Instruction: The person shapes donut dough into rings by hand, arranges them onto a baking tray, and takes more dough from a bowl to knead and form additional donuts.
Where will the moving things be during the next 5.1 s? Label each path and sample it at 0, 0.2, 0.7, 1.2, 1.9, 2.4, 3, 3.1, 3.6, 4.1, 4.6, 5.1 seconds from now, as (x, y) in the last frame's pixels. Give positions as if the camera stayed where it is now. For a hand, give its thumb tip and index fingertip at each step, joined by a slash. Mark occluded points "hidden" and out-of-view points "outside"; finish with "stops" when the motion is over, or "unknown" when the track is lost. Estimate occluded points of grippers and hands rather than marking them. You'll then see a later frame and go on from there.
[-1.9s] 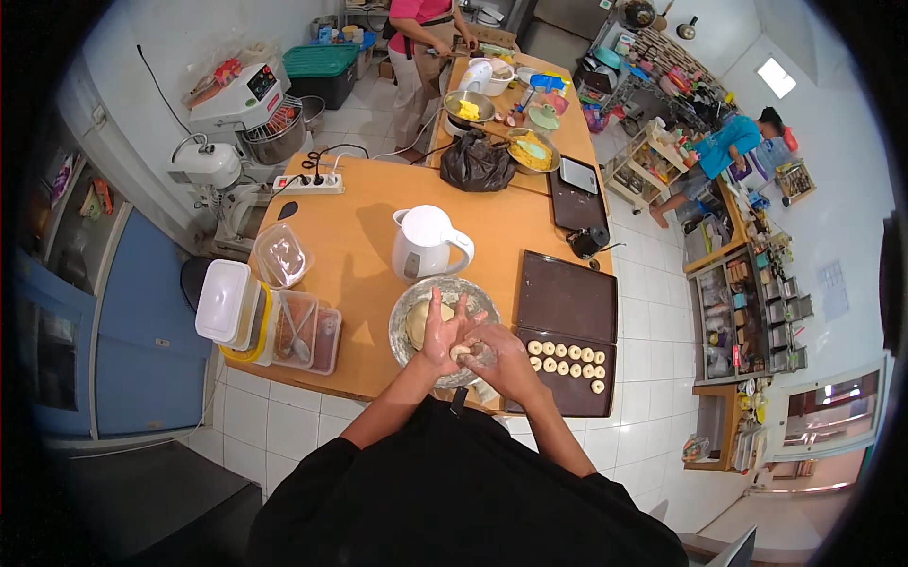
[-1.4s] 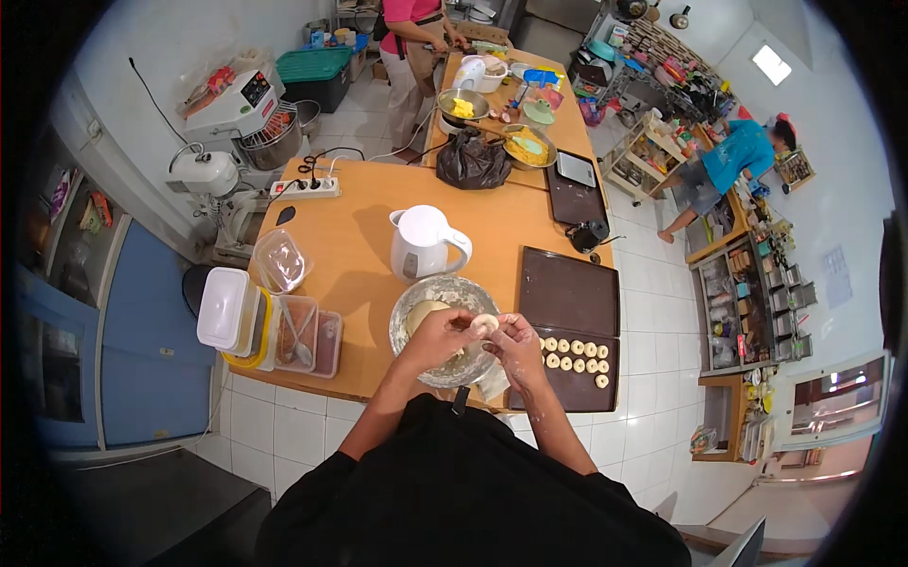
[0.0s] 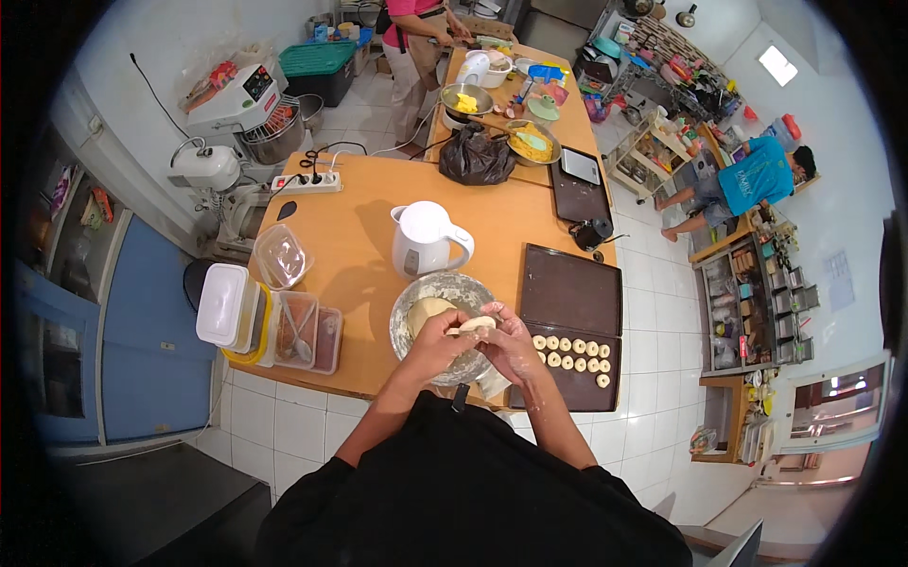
raw dough ring: (480, 325) (477, 317) (474, 319) (482, 322) (468, 318) (472, 320) (473, 320) (472, 317) (462, 320) (452, 328) stops
left hand: (475, 332)/(478, 324) (471, 327)/(469, 319) (472, 322)/(478, 317) (473, 330)/(465, 319) (464, 318)/(463, 298) (465, 319)/(468, 305) (455, 312)/(464, 302) (454, 312)/(464, 301) (448, 300)/(460, 296) (443, 301)/(453, 298) (439, 295)/(445, 287) (448, 297)/(459, 292)
right hand: (487, 323)/(485, 307) (481, 317)/(486, 297) (475, 323)/(480, 300) (482, 323)/(483, 302) (474, 324)/(479, 303) (477, 319)/(481, 295) (481, 319)/(483, 304) (483, 317)/(485, 302) (471, 317)/(462, 307) (462, 328)/(455, 318) (463, 329)/(459, 318) (463, 331)/(459, 309)

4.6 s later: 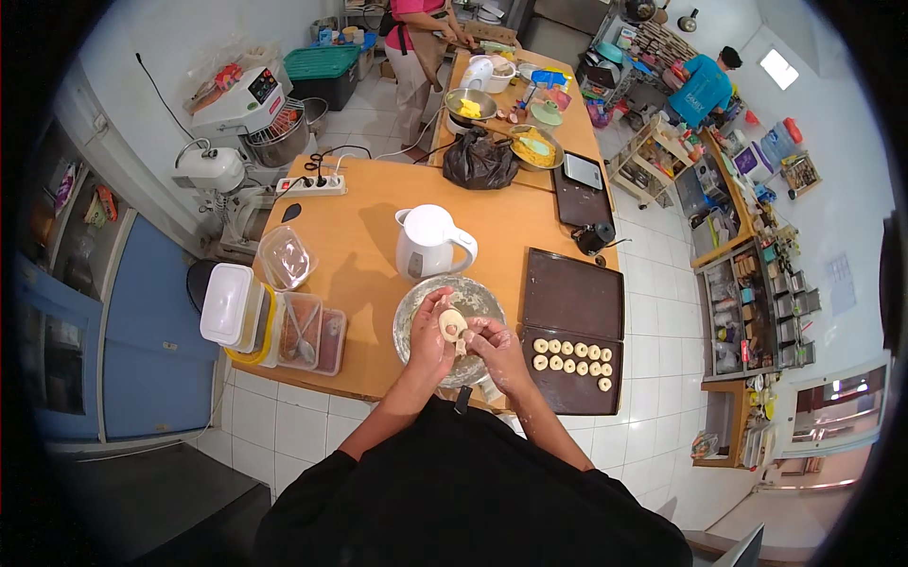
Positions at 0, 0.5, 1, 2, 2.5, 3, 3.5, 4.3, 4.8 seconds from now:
raw dough ring: (453, 325) (457, 326) (456, 323) (474, 316) (479, 320) (478, 321) (479, 316) (472, 331) (470, 329)
left hand: (442, 297)/(448, 290) (450, 299)/(461, 294) (446, 299)/(454, 293) (463, 314)/(468, 296) (473, 326)/(475, 308) (471, 324)/(472, 312) (472, 322)/(472, 312) (457, 306)/(475, 317) (460, 305)/(472, 318)
right hand: (466, 331)/(462, 320) (465, 333)/(461, 311) (466, 334)/(465, 325) (490, 316)/(488, 305) (490, 316)/(484, 303) (492, 312)/(480, 304) (491, 316)/(483, 313) (489, 310)/(469, 310) (484, 310)/(469, 314)

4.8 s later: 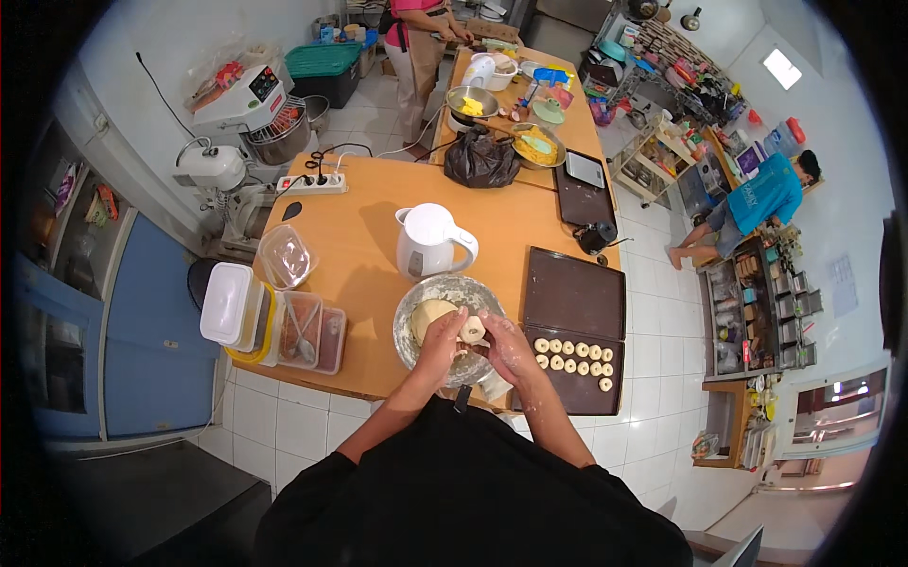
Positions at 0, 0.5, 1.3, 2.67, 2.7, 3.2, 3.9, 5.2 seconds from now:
raw dough ring: (471, 329) (474, 323) (479, 323) (480, 322) (479, 322) (493, 327) (555, 349) (583, 384)
left hand: (461, 305)/(473, 318) (469, 318)/(470, 321) (471, 321)/(471, 323) (470, 321)/(472, 316) (469, 321)/(472, 315) (474, 322)/(479, 321) (537, 342)/(537, 341) (569, 378)/(566, 380)
right hand: (485, 309)/(470, 313) (477, 324)/(476, 318) (489, 318)/(483, 308) (487, 323)/(487, 310) (487, 324)/(487, 309) (502, 331)/(499, 320) (558, 353)/(556, 345) (584, 388)/(584, 387)

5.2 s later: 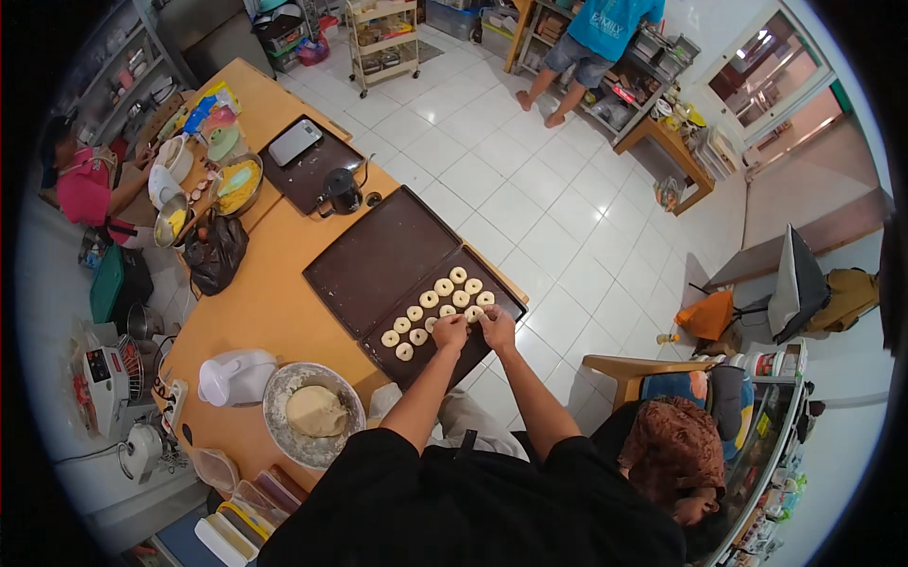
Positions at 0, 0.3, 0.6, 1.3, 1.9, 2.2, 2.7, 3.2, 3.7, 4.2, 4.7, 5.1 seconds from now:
large lump of dough: (315, 411) (315, 411) (315, 411) (315, 411) (315, 411) (315, 411) (319, 400) stops
left hand: (462, 313)/(463, 315) (463, 316)/(463, 318) (463, 316)/(463, 316) (443, 346)/(444, 346) (343, 403)/(339, 398) (332, 425)/(324, 418) (343, 412)/(314, 399) (351, 404)/(325, 379) (352, 404)/(332, 376) (351, 397)/(337, 375) (345, 395)/(335, 378) (344, 395)/(339, 378)
right hand: (480, 310)/(482, 307) (478, 311)/(481, 307) (478, 310)/(483, 306) (482, 327)/(483, 324) (395, 375)/(393, 369) (356, 395)/(351, 384) (346, 406)/(339, 393) (352, 396)/(351, 390) (343, 403)/(347, 393) (350, 394)/(352, 388) (357, 403)/(361, 391) (357, 406)/(359, 395)

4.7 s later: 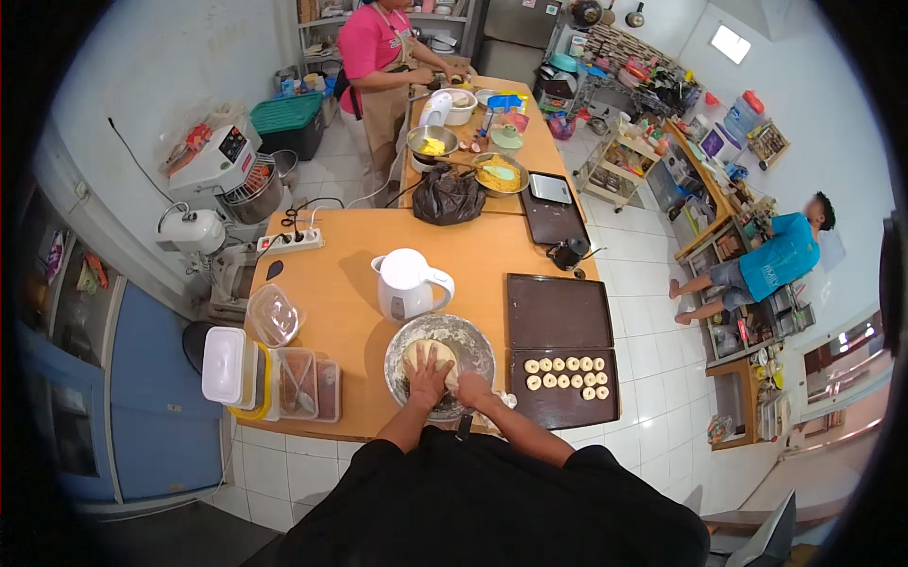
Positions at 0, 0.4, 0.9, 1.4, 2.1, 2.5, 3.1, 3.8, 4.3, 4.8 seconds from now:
right hand: (453, 389)/(461, 384) (458, 390)/(463, 385) (453, 385)/(464, 380) (455, 387)/(456, 383) (437, 403)/(440, 396) (450, 391)/(460, 386) (451, 394)/(461, 391) (449, 387)/(461, 381) (448, 394)/(460, 386) (456, 383)/(458, 385)

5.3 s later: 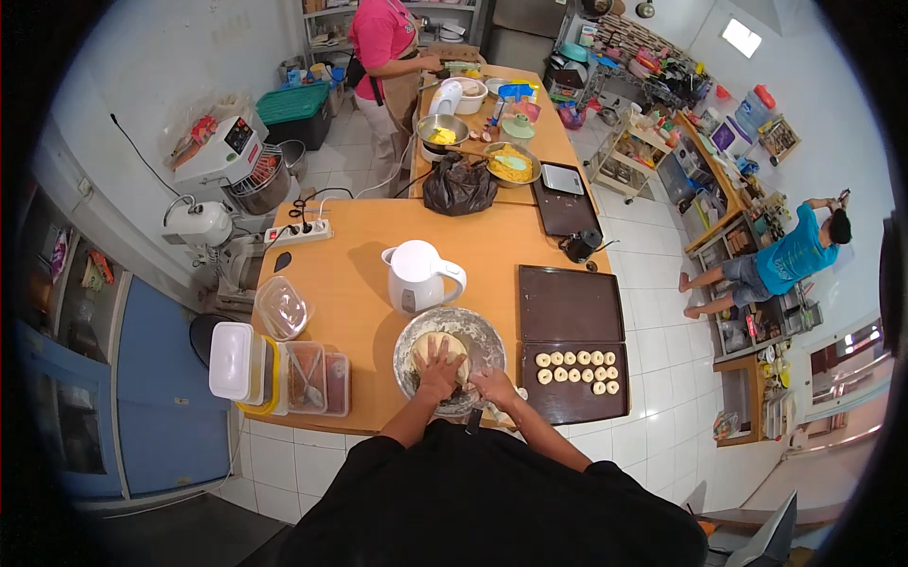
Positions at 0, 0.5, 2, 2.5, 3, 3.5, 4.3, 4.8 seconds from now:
small piece of dough: (472, 386) (476, 384) (468, 377) (465, 376) (465, 375) (476, 377) (457, 368) (452, 364)
left hand: (461, 380)/(464, 353) (459, 377)/(463, 353) (460, 375)/(461, 352) (458, 375)/(461, 351) (459, 373)/(459, 342) (458, 376)/(461, 342) (443, 334)/(466, 339) (442, 349)/(457, 350)
right hand: (470, 374)/(470, 381) (473, 370)/(467, 368) (472, 357)/(462, 362) (460, 360)/(464, 351) (467, 353)/(462, 351) (476, 351)/(477, 371) (459, 355)/(458, 334) (452, 355)/(459, 326)

